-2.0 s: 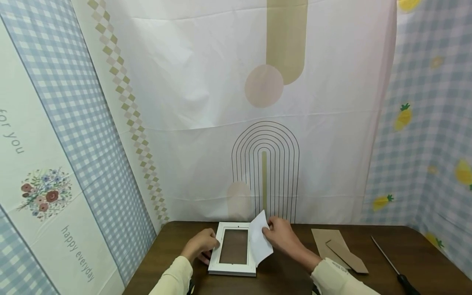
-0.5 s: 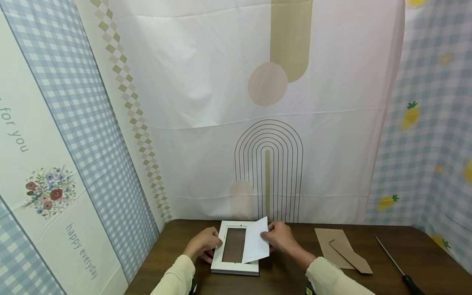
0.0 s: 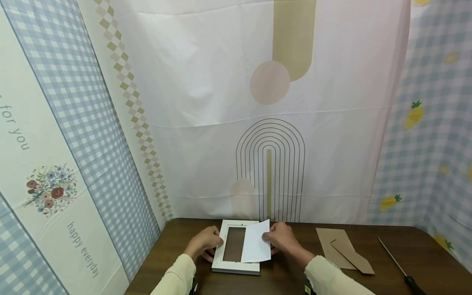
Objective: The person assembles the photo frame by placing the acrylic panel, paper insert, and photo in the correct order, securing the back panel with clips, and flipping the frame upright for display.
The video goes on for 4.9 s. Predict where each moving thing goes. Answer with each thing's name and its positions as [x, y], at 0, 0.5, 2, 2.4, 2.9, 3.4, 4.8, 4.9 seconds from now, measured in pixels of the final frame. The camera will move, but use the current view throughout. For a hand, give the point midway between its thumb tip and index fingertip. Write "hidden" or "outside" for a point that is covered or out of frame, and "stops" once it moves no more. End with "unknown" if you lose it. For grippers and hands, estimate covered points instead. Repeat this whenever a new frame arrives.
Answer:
white paper sheet: [255, 243] [251, 243] [239, 244] [239, 244] [238, 244] [238, 244] [244, 239] [245, 239]
right hand: [269, 238] [265, 239] [256, 237] [255, 235] [259, 232] [257, 234] [263, 231] [263, 231]

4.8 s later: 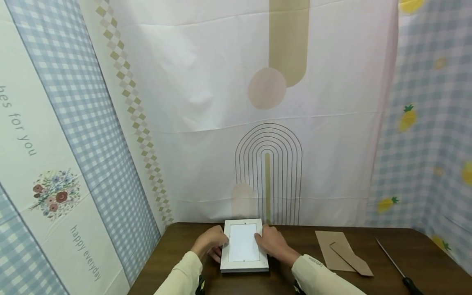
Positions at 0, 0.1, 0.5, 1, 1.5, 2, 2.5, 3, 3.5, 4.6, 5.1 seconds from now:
white photo frame: [244, 245] [245, 244] [250, 242] [259, 241] [267, 241] [276, 243] [282, 245] [283, 248] stops
white paper sheet: [243, 243] [245, 242] [250, 240] [259, 240] [267, 239] [276, 241] [282, 243] [283, 247] stops
left hand: [227, 242] [227, 242] [234, 240] [242, 239] [250, 238] [259, 239] [264, 241] stops
right hand: [262, 234] [262, 234] [268, 232] [276, 233] [285, 233] [294, 233] [300, 233] [301, 238] [300, 238] [302, 238] [310, 234]

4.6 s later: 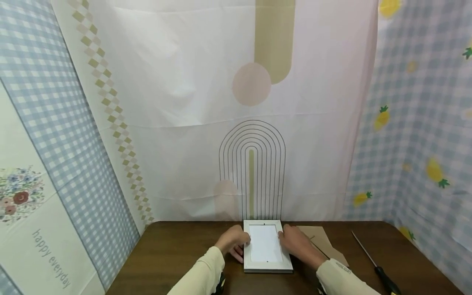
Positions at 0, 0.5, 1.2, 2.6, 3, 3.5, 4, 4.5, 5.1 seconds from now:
brown back panel with stand: [319, 242] [319, 242] [319, 242] [316, 244] [316, 244] [316, 244] [315, 242] [313, 238] [309, 235]
right hand: [284, 233] [292, 229] [301, 234] [310, 241] [308, 242] [309, 239] [306, 239] [306, 234] [303, 230]

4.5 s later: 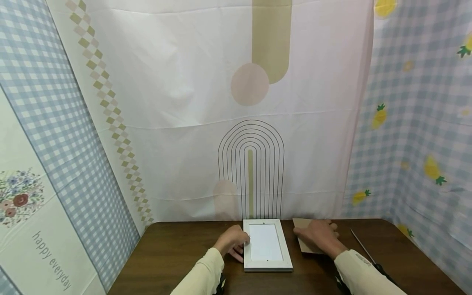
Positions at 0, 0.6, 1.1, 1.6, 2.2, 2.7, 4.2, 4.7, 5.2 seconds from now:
brown back panel with stand: [312, 236] [308, 233] [304, 234] [299, 236] [291, 239] [283, 242] [278, 241] stops
right hand: [306, 232] [302, 229] [297, 231] [293, 233] [286, 235] [279, 239] [277, 235] stops

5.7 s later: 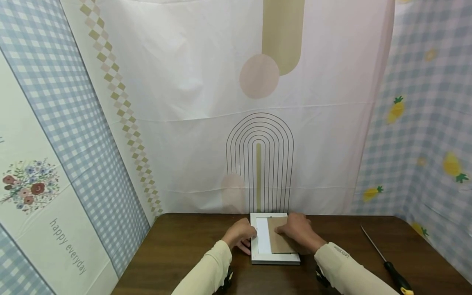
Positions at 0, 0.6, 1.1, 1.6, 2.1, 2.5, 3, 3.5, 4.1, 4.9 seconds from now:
brown back panel with stand: [284, 235] [277, 236] stops
black and yellow screwdriver: [385, 261] [385, 261] [385, 261] [385, 261] [385, 261] [385, 261] [385, 261] hidden hidden [366, 245]
left hand: [255, 232] [255, 233] [254, 233] [254, 234] [251, 232] [266, 240] [274, 257] stops
right hand: [283, 230] [276, 231] [272, 231] [272, 232] [296, 228] [332, 224] [364, 232] unknown

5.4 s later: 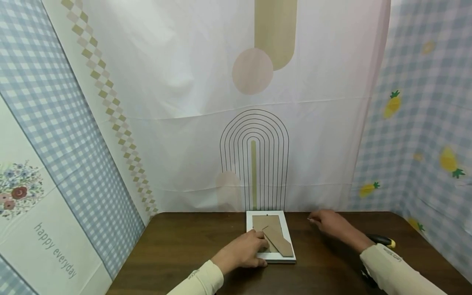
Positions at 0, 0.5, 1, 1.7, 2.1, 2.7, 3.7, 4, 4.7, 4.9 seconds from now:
black and yellow screwdriver: [358, 234] [343, 230] [333, 231] [328, 230] [326, 229] [324, 226] [317, 215] [313, 214] [302, 213] [300, 213]
right hand: [311, 221] [297, 224] [288, 228] [284, 228] [285, 228] [284, 228] [286, 230] [287, 229] [282, 226] [281, 225]

